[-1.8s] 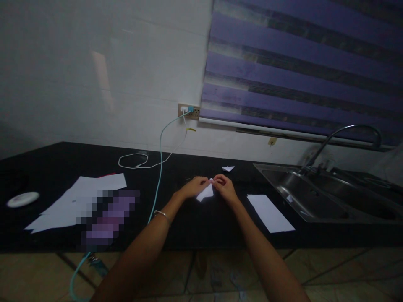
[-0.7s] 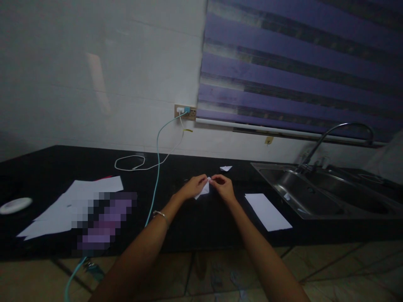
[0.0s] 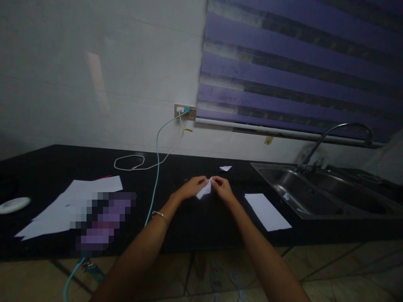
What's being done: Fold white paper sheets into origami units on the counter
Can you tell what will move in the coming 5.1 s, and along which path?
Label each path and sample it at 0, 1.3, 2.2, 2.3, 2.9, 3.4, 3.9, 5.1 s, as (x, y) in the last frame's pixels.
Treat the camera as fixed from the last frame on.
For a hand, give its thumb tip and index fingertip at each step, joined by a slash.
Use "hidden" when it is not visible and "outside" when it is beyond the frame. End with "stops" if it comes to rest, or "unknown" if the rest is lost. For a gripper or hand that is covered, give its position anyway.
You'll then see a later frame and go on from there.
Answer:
folded white origami paper: (205, 190) (203, 176) (203, 178) (203, 178) (201, 179) (202, 179) (201, 179) (205, 183)
left hand: (209, 181)/(207, 187) (201, 171)/(206, 171) (204, 171)/(206, 175) (203, 171)/(206, 174) (204, 170)/(206, 170) (202, 171)/(208, 171) (201, 171)/(207, 172) (208, 180)/(210, 183)
right hand: (211, 180)/(209, 181) (207, 186)/(207, 188) (206, 189)/(206, 191) (206, 189)/(205, 192) (205, 190)/(205, 192) (206, 191)/(205, 192) (206, 191)/(205, 192) (210, 180)/(210, 182)

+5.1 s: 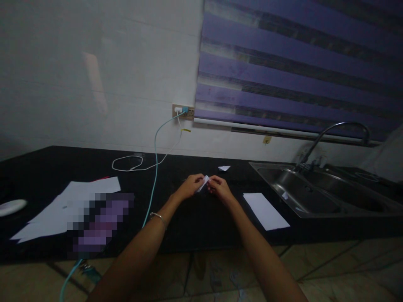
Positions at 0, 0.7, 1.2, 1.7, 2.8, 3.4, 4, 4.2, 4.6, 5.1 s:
folded white origami paper: (203, 183) (203, 192) (204, 192) (203, 192) (204, 191) (207, 190) (206, 186) (204, 180) (202, 179) (204, 184)
left hand: (207, 180)/(208, 183) (208, 186)/(208, 189) (208, 182)/(207, 189) (207, 182)/(206, 189) (207, 180)/(206, 187) (205, 189)/(207, 187) (207, 186)/(207, 184) (204, 182)/(205, 180) (199, 179)/(201, 177) (205, 180)/(203, 180)

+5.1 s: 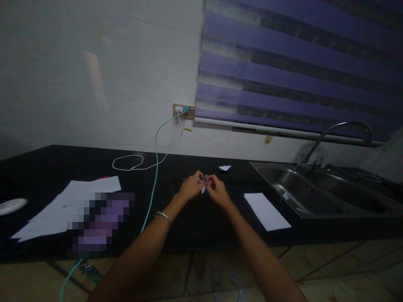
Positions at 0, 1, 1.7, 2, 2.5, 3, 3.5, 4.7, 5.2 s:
left hand: (206, 180)/(203, 179) (205, 174)/(209, 187) (208, 184)/(208, 176) (206, 183)/(209, 180) (206, 174)/(209, 185) (207, 180)/(210, 179) (203, 173)/(209, 183) (208, 186)/(209, 191) (209, 190)/(206, 195)

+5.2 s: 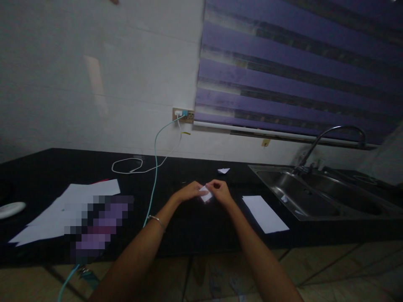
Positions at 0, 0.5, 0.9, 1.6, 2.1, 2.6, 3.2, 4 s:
folded white origami paper: (206, 194) (208, 192) (205, 185) (205, 184) (207, 182) stops
left hand: (208, 193)/(205, 198) (208, 185)/(207, 195) (205, 180)/(203, 190) (208, 187)/(201, 199) (207, 185)/(207, 184) (204, 181)/(205, 179) (203, 179)/(203, 178) (199, 178)/(201, 178)
right hand: (206, 185)/(207, 188) (209, 183)/(209, 184) (208, 184)/(207, 186) (209, 183)/(208, 184) (210, 183)/(210, 184) (213, 180)/(213, 177) (213, 179)/(212, 179) (210, 182)/(209, 180)

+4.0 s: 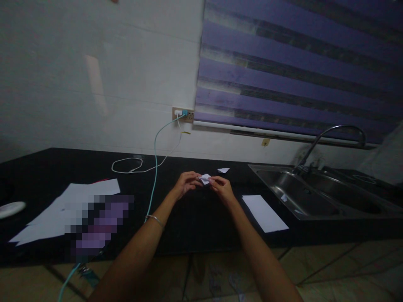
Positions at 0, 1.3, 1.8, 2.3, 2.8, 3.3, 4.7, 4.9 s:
left hand: (199, 178)/(201, 177) (201, 179)/(200, 179) (201, 179)/(199, 179) (201, 179)/(200, 178) (202, 179)/(201, 173) (205, 184)/(204, 188) (202, 179)/(203, 185) (201, 176)/(203, 182)

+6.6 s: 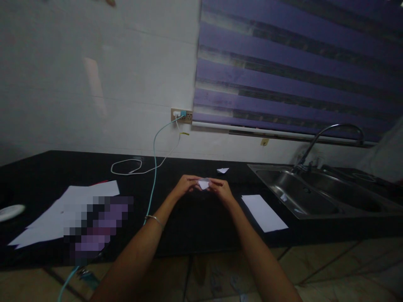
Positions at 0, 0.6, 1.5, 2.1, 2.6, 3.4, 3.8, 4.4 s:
left hand: (200, 182)/(204, 180) (203, 182)/(207, 185) (199, 176)/(205, 181) (204, 185)/(204, 193) (205, 185)/(203, 196) (205, 184)/(204, 196) (202, 187)/(204, 181) (202, 184)/(202, 189)

